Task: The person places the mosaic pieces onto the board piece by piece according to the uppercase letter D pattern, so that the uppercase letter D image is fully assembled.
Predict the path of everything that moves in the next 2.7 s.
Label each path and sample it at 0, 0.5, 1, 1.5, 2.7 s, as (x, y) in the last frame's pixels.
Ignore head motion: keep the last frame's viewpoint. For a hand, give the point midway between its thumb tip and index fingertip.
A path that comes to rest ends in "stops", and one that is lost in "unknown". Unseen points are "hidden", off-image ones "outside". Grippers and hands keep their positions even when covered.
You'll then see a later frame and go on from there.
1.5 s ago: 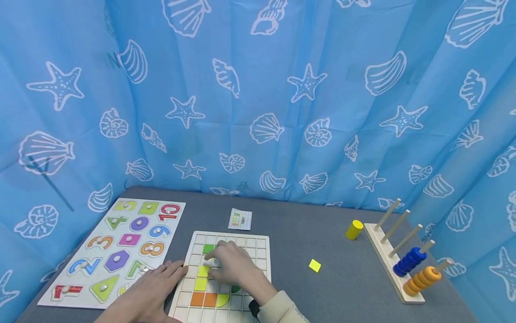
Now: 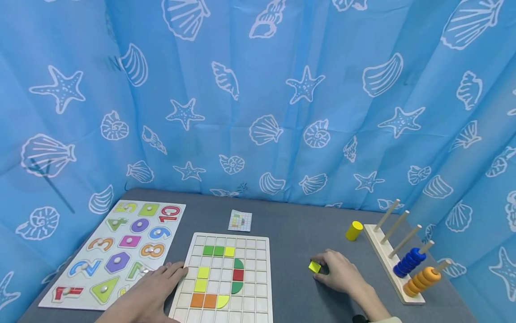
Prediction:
yellow square mosaic tile: (314, 266) (314, 266) (298, 260) (266, 254) (205, 257)
right hand: (316, 271) (316, 269) (302, 264) (270, 257) (208, 259)

